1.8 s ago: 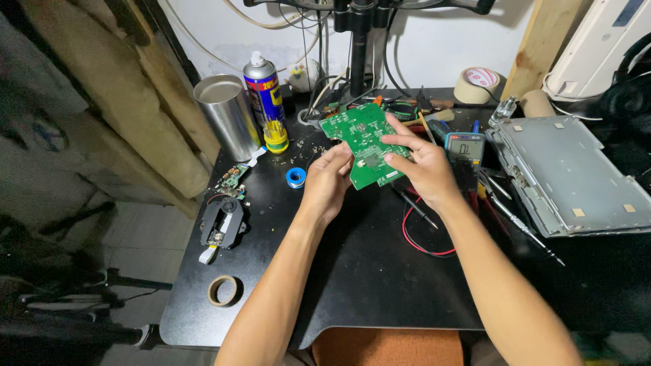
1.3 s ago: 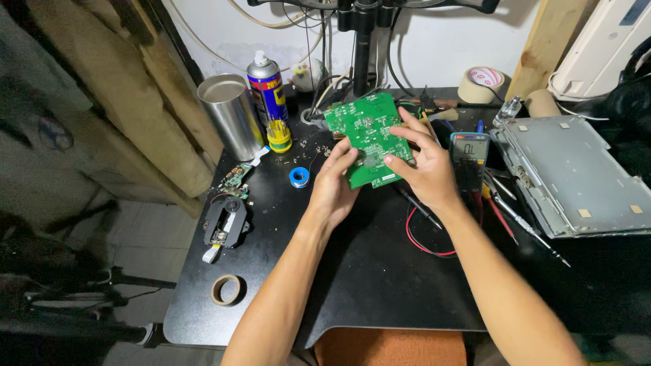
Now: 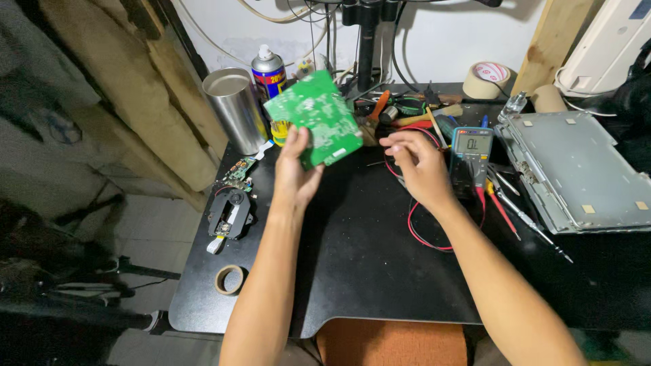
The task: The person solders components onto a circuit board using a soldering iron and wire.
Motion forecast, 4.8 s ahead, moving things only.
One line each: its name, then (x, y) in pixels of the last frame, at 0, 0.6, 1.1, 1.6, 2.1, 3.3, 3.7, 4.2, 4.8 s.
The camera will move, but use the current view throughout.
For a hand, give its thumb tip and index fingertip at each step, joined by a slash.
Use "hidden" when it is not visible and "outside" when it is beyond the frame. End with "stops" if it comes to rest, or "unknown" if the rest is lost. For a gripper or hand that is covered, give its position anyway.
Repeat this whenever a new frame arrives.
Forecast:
green circuit board: (316, 119) (318, 146) (338, 152) (313, 145) (328, 149) (343, 127) (363, 136) (329, 172) (296, 206)
solder wire on blue spool: (301, 170) (301, 170) (301, 170) (294, 188) (317, 190) (336, 184) stops
left hand: (302, 130)/(306, 116) (305, 153)/(309, 143) (324, 157)/(331, 146) (302, 147)/(308, 140) (316, 148)/(323, 142) (326, 133)/(334, 120) (343, 143)/(352, 126) (312, 178)/(322, 164) (279, 210)/(292, 193)
right hand: (394, 146)/(390, 137) (365, 172)/(359, 161) (370, 173)/(365, 158) (350, 191)/(348, 185) (350, 176)/(343, 172) (426, 124)/(426, 112) (443, 104)/(442, 95) (392, 131)/(394, 126) (326, 158)/(337, 161)

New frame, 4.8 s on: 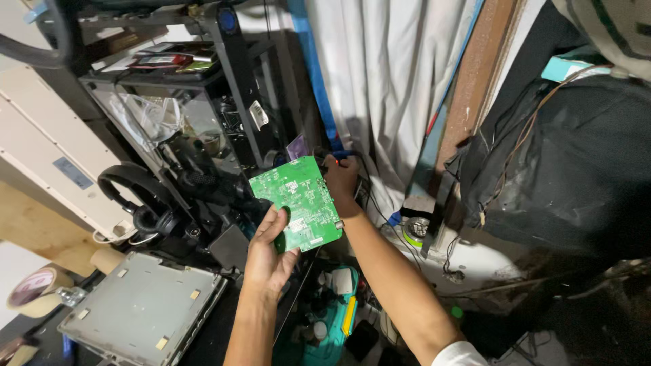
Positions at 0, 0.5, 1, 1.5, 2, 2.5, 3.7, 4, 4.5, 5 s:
green circuit board: (299, 203) (283, 205) (270, 197) (313, 147) (315, 148) (318, 146) (313, 152) (313, 151) (320, 152) (348, 155)
blue-handled soldering iron: (334, 155) (327, 148) (353, 98) (450, 112) (439, 156) (436, 155) (424, 157) (424, 157) (428, 151) (420, 141)
left hand: (282, 207)/(295, 190) (268, 213)/(275, 199) (254, 207)/(262, 186) (295, 155)/(304, 141) (301, 153)/(309, 144) (305, 149)/(312, 141) (300, 154)/(308, 146) (299, 154)/(307, 147) (307, 154)/(315, 147) (333, 156)/(341, 150)
right hand: (328, 157)/(339, 161) (330, 143)/(330, 147) (387, 115)/(376, 104) (484, 115)/(481, 111) (451, 150)/(459, 148) (452, 144)/(457, 146) (438, 148)/(444, 145) (439, 147)/(445, 145) (447, 144)/(454, 142) (439, 138)/(443, 135)

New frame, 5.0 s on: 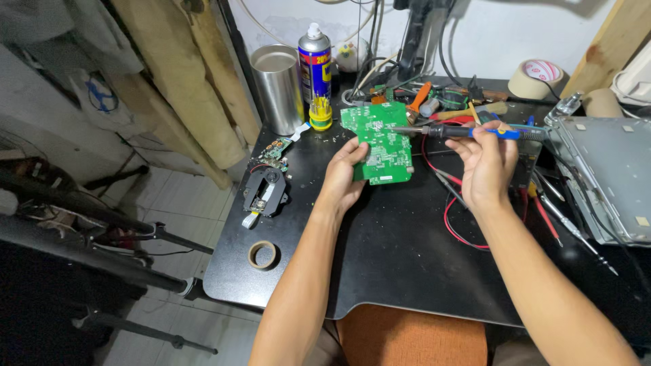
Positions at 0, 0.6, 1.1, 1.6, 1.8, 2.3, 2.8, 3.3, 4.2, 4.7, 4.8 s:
blue-handled soldering iron: (460, 132) (451, 138) (446, 138) (446, 138) (446, 139) (448, 138) (447, 139) (448, 140) (449, 138) stops
right hand: (481, 131)/(487, 127) (472, 135)/(478, 132) (468, 137)/(473, 133) (466, 138)/(473, 133) (466, 139)/(472, 133) (470, 137)/(476, 133) (469, 138)/(474, 133) (469, 138)/(473, 134) (471, 136)/(476, 134) (476, 132)/(477, 131) (477, 130)/(476, 130)

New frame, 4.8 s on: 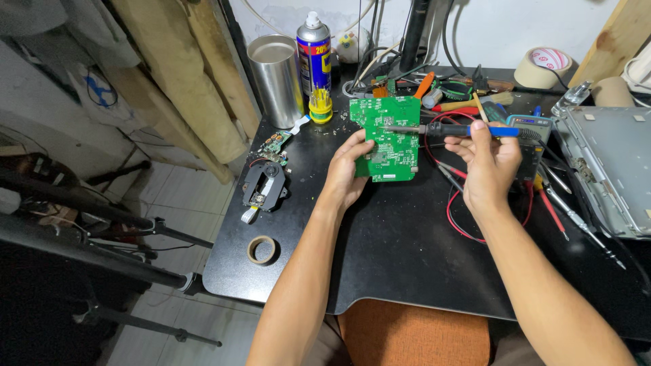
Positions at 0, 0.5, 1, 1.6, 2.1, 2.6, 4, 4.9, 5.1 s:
green circuit board: (388, 138) (387, 138) (382, 135) (349, 121) (332, 126) stops
blue-handled soldering iron: (456, 130) (459, 130) (487, 123) (479, 127) (463, 139) (460, 141) (458, 140) (458, 142) (464, 136)
left hand: (371, 141)/(379, 131) (370, 140)/(380, 130) (366, 140)/(375, 130) (334, 128)/(339, 116) (319, 132)/(324, 119) (319, 133)/(325, 120) stops
right hand: (480, 123)/(479, 122) (489, 121)/(485, 124) (521, 118)/(518, 120) (509, 119)/(507, 121) (484, 120)/(488, 125) (479, 120)/(483, 126) (476, 123)/(481, 122) (476, 123)/(480, 123) (487, 120)/(487, 123)

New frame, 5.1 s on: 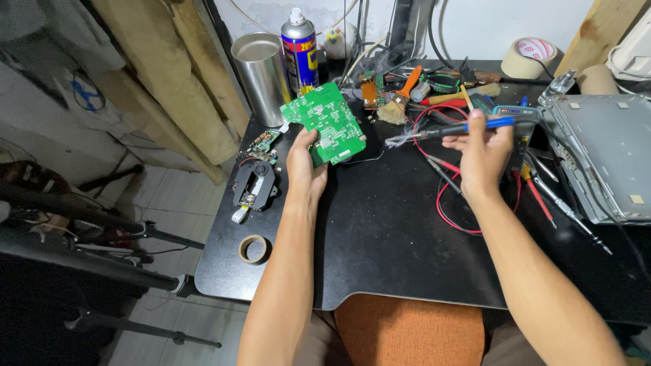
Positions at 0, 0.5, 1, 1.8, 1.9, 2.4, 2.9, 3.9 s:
green circuit board: (325, 124) (366, 132) (375, 136) stops
blue-handled soldering iron: (454, 129) (451, 124) (436, 126) stops
left hand: (312, 131)/(319, 117) (350, 137)/(358, 126) (360, 139)/(368, 129) stops
right hand: (476, 112)/(476, 115) (469, 116)/(471, 118) (454, 119)/(462, 121) (454, 119)/(461, 123) (453, 119)/(460, 123) (455, 120)/(464, 121) (454, 120)/(464, 122) (449, 123)/(462, 122)

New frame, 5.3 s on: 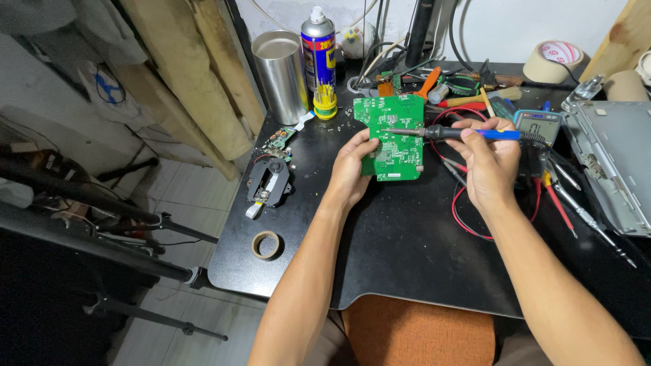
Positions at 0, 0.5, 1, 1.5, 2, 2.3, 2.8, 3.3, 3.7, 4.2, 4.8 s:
blue-handled soldering iron: (453, 133) (454, 131) (453, 132) (454, 132) (453, 132) (452, 134) (460, 130) (487, 114) (481, 119) stops
left hand: (375, 140)/(385, 131) (375, 140)/(383, 131) (375, 140)/(385, 131) (374, 140)/(383, 131) (374, 139)/(383, 131) (374, 140)/(383, 131) (366, 138)/(376, 127) (361, 131)/(372, 129) (362, 130)/(373, 127) (361, 126)/(377, 124) (361, 127)/(377, 124)
right hand: (467, 132)/(483, 124) (468, 132)/(485, 123) (465, 133)/(484, 124) (468, 131)/(484, 122) (466, 134)/(485, 122) (465, 136)/(482, 124) (477, 129)/(493, 121) (515, 110)/(511, 110) (513, 110)/(503, 113) (516, 111)/(503, 115) (489, 120)/(496, 116)

